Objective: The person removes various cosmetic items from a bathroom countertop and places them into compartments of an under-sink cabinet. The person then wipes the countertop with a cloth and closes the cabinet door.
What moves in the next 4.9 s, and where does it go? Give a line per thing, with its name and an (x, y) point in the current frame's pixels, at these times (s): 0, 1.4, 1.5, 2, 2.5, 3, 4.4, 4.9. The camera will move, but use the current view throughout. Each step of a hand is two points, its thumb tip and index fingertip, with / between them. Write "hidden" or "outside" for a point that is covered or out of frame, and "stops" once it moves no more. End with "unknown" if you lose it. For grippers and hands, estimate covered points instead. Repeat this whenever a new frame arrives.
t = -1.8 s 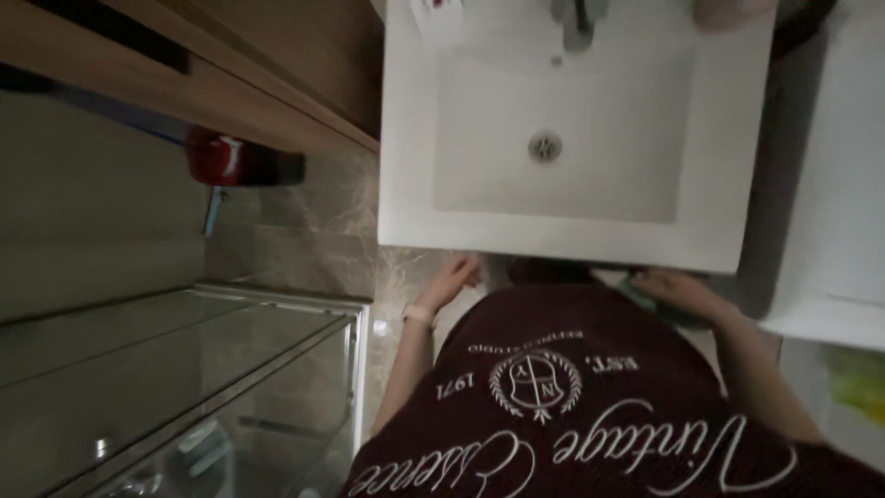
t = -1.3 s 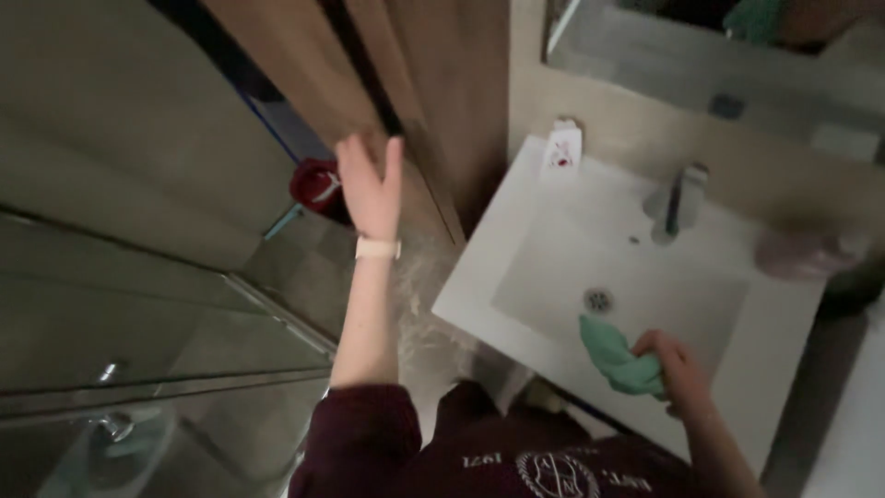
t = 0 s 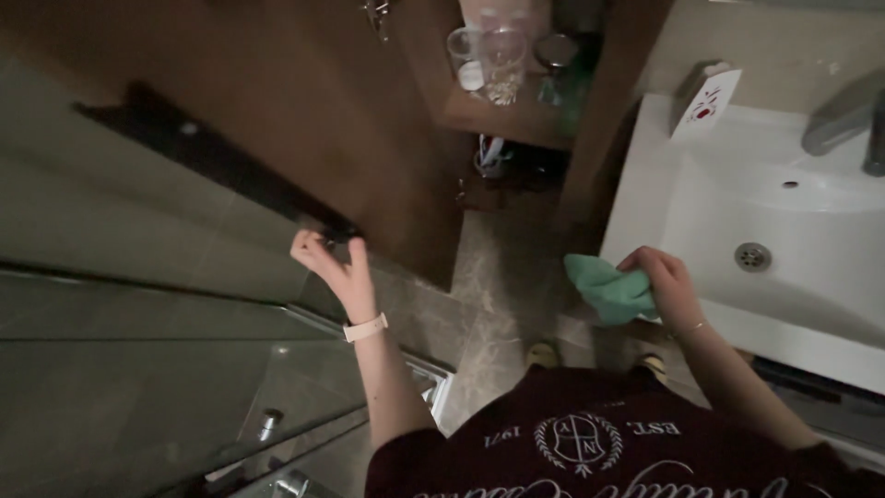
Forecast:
green cleaning cloth: (611, 289) outside outside outside stops
wooden cabinet door with black handle: (270, 131) (370, 231) stops
clear cotton swab and pad organizer: (489, 64) (489, 64) (489, 64) (489, 64) (489, 64) (489, 64) (556, 150) (552, 170)
left hand: (356, 233)/(326, 235) (666, 332)/(671, 308) (674, 338)/(673, 315) (668, 358)/(660, 337) (603, 391)/(584, 350) (538, 324)/(569, 316) (540, 316)/(546, 298) (536, 213)/(519, 186)
right hand: (638, 247)/(619, 261) outside outside outside (638, 381)/(610, 335) (557, 355)/(542, 319) (542, 179)/(583, 137) (536, 189)/(568, 152)

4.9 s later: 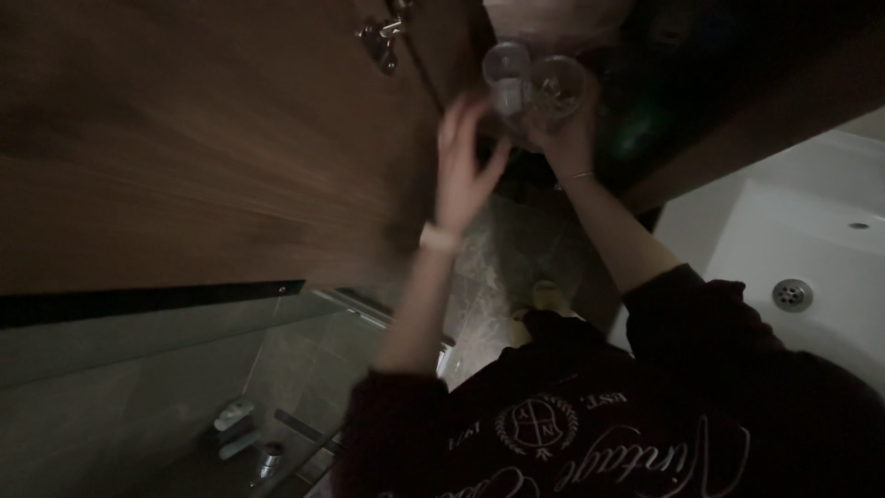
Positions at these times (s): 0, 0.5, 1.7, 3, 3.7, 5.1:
clear cotton swab and pad organizer: (536, 89) (540, 111) hidden outside outside outside
peach and pink cosmetics box: (553, 19) (557, 34) (642, 212) (748, 434) (830, 430) (755, 400)
left hand: (503, 143)/(488, 103) (520, 48)/outside (491, 240)/(482, 219) (586, 367)/(573, 376) (707, 376)/(695, 357) (676, 377)/(667, 361)
right hand: (523, 107)/(570, 66) (582, 100)/(552, 100) (584, 174)/(623, 134) outside outside outside

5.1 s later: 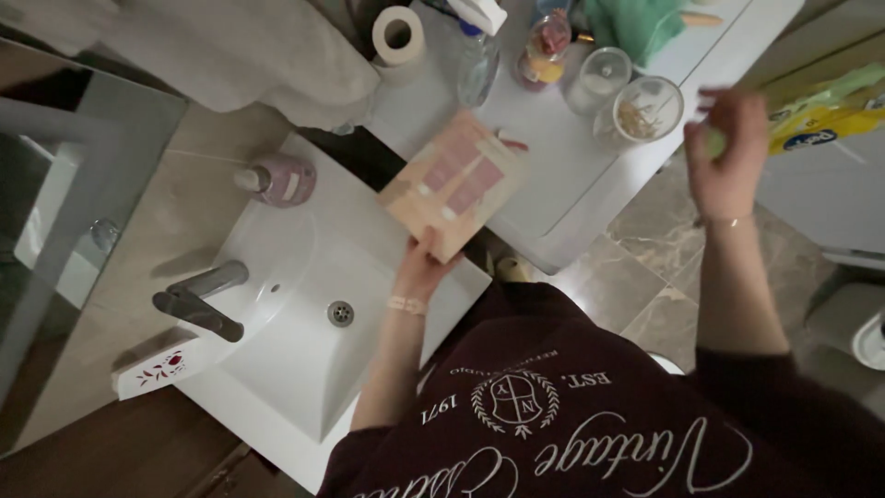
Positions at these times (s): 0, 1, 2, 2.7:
peach and pink cosmetics box: (454, 184) (521, 61) hidden hidden
vanity drawer with compartments: hidden hidden (454, 245) (475, 254)
left hand: (439, 233)/(436, 227) (453, 263)/(459, 254) (594, 426)/(553, 415) (593, 424)/(561, 417)
right hand: (694, 122)/(699, 99) (537, 255)/(534, 253) (518, 229)/(506, 210) (553, 249)/(563, 239)

